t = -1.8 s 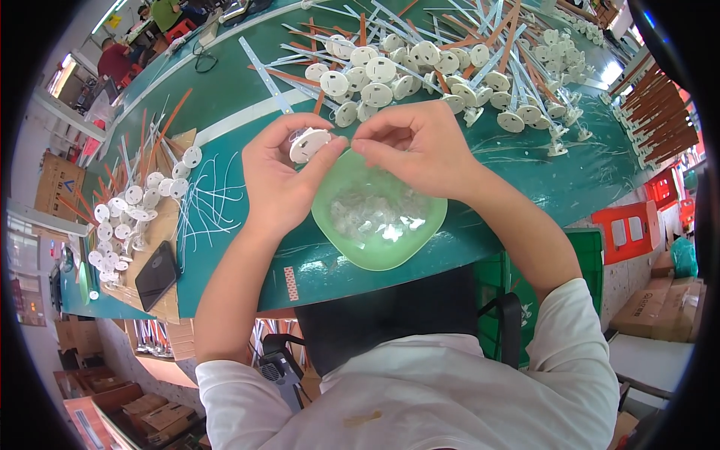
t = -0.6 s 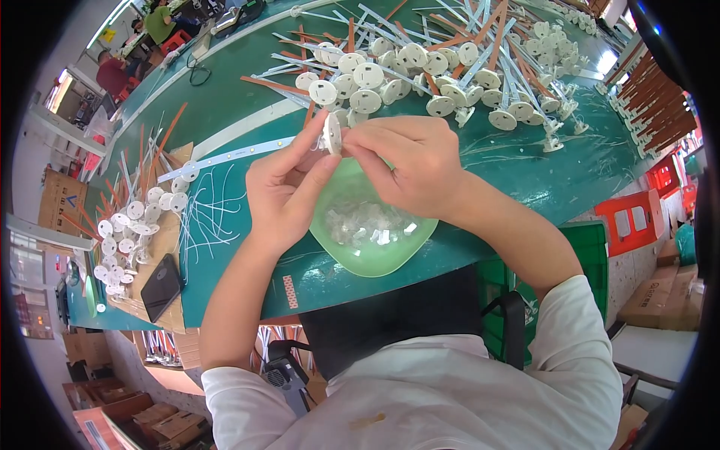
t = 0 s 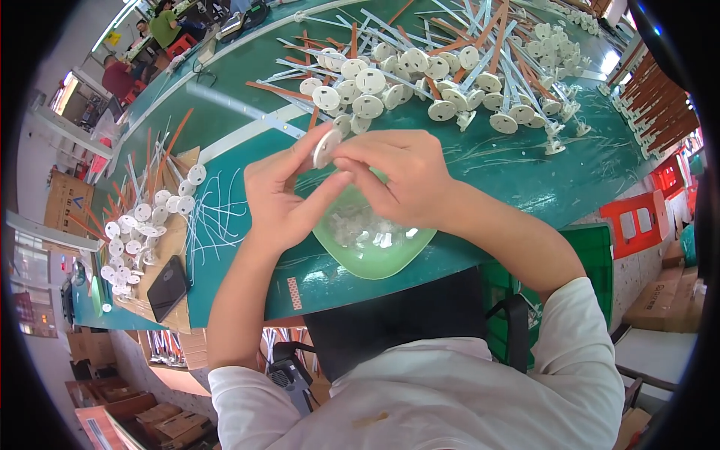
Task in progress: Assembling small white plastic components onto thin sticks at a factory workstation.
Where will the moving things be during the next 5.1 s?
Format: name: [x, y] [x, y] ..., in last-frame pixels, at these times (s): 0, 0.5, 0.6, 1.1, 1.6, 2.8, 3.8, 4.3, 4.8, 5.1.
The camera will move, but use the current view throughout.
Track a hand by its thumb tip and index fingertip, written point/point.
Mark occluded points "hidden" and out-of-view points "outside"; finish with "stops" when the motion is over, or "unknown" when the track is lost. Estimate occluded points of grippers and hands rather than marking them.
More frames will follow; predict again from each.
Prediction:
LED strip with round white base: [277, 124] [266, 106] [262, 102] [125, 163] hidden hidden hidden hidden hidden hidden
LED strip with round white base: [314, 119] [314, 119] [314, 119] [314, 119] [310, 132] [298, 132] [296, 137] [289, 138] [300, 141] [290, 141]
left hand: [341, 166]/[332, 120] [313, 147]/[311, 122] [309, 143]/[310, 124] [135, 179]/[134, 176] [320, 171]/[333, 139] [343, 181]/[340, 142] [337, 175]/[341, 150] [330, 170]/[332, 150] [340, 187]/[334, 159] [330, 185]/[318, 161]
right hand: [351, 160]/[345, 156] [354, 164]/[351, 158] [355, 163]/[353, 158] [348, 177]/[347, 173] [351, 184]/[350, 180] [350, 171]/[346, 153] [347, 174]/[346, 156] [370, 220]/[360, 214] [351, 176]/[345, 168] [342, 179]/[339, 174]

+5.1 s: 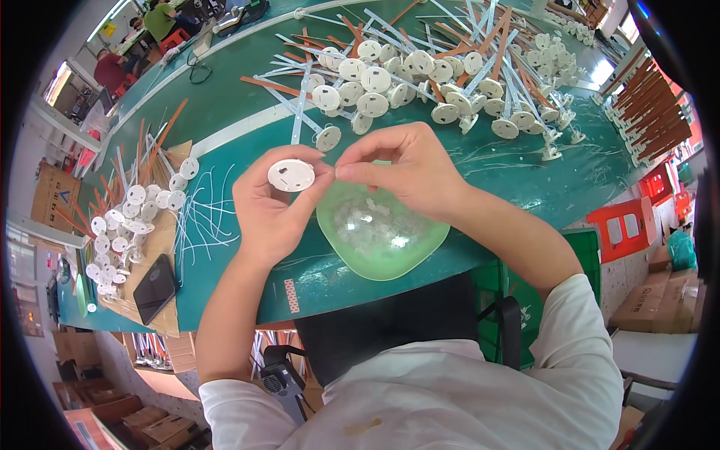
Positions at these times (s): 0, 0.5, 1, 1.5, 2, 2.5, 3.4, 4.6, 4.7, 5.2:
LED strip with round white base: [296, 134] [293, 135] [292, 130] [245, 116] [266, 168] [241, 155] hidden hidden hidden hidden
LED strip with round white base: [309, 123] [309, 123] [309, 123] [309, 123] [309, 123] [309, 123] [309, 123] [318, 140] [316, 136] [303, 128]
left hand: [332, 183]/[322, 157] [328, 182]/[318, 164] [326, 179]/[316, 162] [325, 171]/[305, 111] [328, 178]/[326, 125] [334, 181]/[335, 128] [288, 134]/[271, 105] [353, 191]/[364, 159] [348, 189]/[359, 159] [342, 176]/[346, 148]
right hand: [346, 176]/[343, 171] [345, 180]/[338, 171] [353, 175]/[352, 170] [364, 162]/[363, 157] [362, 173]/[358, 164] [352, 175]/[348, 158] [355, 174]/[357, 169] [357, 184]/[355, 170] [357, 181]/[354, 168] [352, 174]/[353, 162]

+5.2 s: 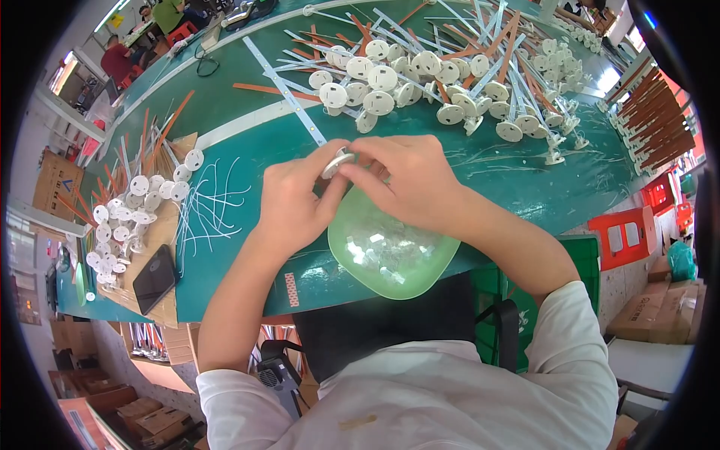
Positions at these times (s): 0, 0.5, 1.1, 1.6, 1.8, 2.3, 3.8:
LED strip with round white base: [309, 124] [316, 126] [314, 118] [312, 120] [310, 120] [304, 118] [258, 163]
left hand: [346, 173]/[351, 145] [339, 177]/[338, 155] [337, 169]/[333, 142] [340, 166]/[326, 143] [340, 166]/[325, 146] [333, 165]/[318, 144] [345, 175]/[342, 125]
right hand: [356, 171]/[357, 159] [383, 238]/[372, 231] [366, 189]/[361, 182] [359, 158]/[353, 153] [361, 164]/[356, 152] [360, 167]/[358, 157] [366, 165]/[362, 157]

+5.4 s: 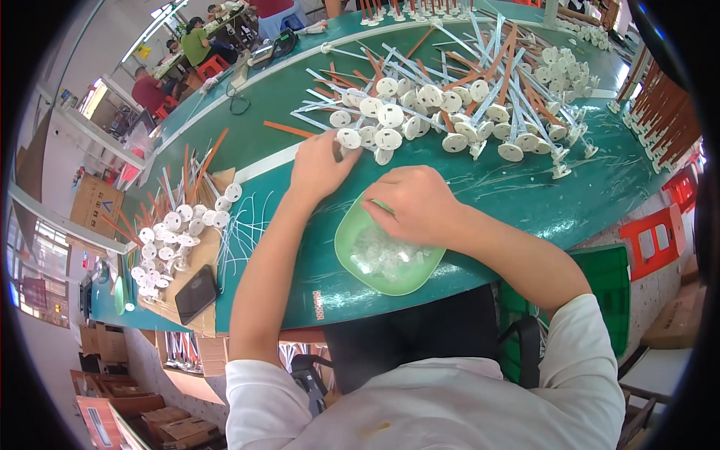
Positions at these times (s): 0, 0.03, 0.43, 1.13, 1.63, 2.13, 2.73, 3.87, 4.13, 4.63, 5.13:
LED strip with round white base: [308, 135] [310, 131] [311, 132] [342, 165] [311, 158] [321, 164] [334, 162] [326, 152] [320, 154] [318, 153] [302, 145]
left hand: [354, 153]/[339, 141] [360, 150]/[346, 140] [324, 159]/[320, 144] [378, 203]/[386, 178] [352, 177]/[350, 160] [360, 184]/[356, 168] [371, 199]/[366, 176] [363, 191]/[355, 168] [363, 190]/[351, 163] [357, 191]/[344, 168] [357, 188]/[338, 143]
right hand: [377, 206]/[379, 204] [377, 205]/[379, 203] [375, 187]/[375, 174] [378, 195]/[374, 185] [375, 198]/[373, 173] [392, 248]/[385, 243] [381, 231]/[383, 218] [381, 190]/[366, 178] [379, 184]/[369, 174] [376, 187]/[371, 180] [382, 180]/[380, 175]

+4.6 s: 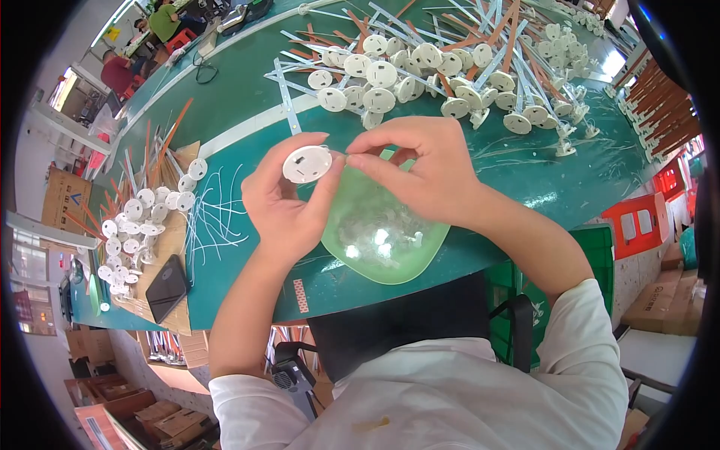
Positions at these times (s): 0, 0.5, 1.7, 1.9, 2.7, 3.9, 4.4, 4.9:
LED strip with round white base: [292, 120] [273, 111] [292, 151] [293, 150] [286, 113] [331, 121] [333, 128] [337, 126]
left hand: [342, 164]/[326, 137] [342, 161]/[320, 107] [349, 171]/[338, 120] [349, 172]/[339, 118] [332, 168]/[323, 129] [337, 182]/[345, 140] [337, 197]/[346, 149] [335, 191]/[349, 150]
right hand: [365, 160]/[359, 151] [373, 151]/[371, 145] [377, 151]/[375, 146] [376, 153]/[374, 149] [359, 172]/[350, 161] [361, 169]/[360, 150] [360, 182]/[360, 163] [361, 184]/[364, 167]

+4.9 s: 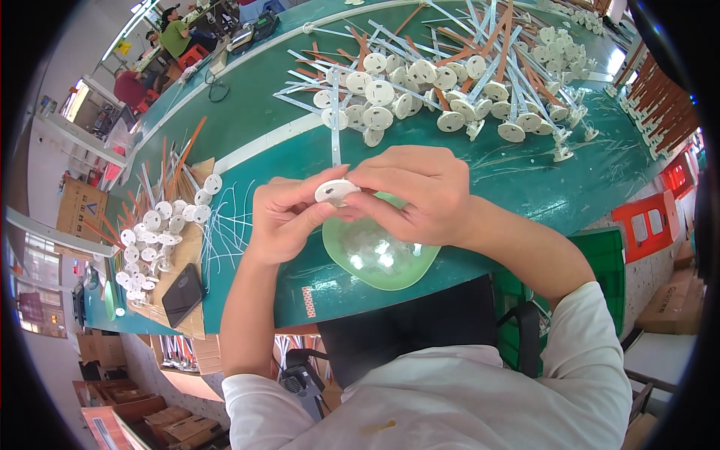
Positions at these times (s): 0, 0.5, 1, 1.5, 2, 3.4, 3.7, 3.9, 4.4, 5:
LED strip with round white base: [335, 145] [280, 132] [141, 184] hidden hidden hidden hidden hidden hidden hidden
LED strip with round white base: [372, 136] [372, 136] [372, 136] [372, 136] [372, 136] [312, 157] [314, 149] [315, 141] [325, 138] [327, 138]
left hand: [336, 204]/[348, 166] [280, 180]/[293, 148] [123, 209]/[128, 199] [124, 222]/[125, 212] [271, 148]/[268, 141] [355, 189]/[349, 171] [353, 189]/[347, 174] [350, 188]/[343, 173] [334, 188]/[332, 176] [339, 190]/[336, 180]
right hand: [358, 198]/[359, 182] [363, 189]/[356, 161] [364, 189]/[363, 174] [361, 199]/[361, 186] [376, 165]/[377, 157] [368, 175]/[359, 162] [369, 178]/[361, 166] [371, 173]/[362, 164] [364, 188]/[356, 175] [367, 185]/[359, 175]

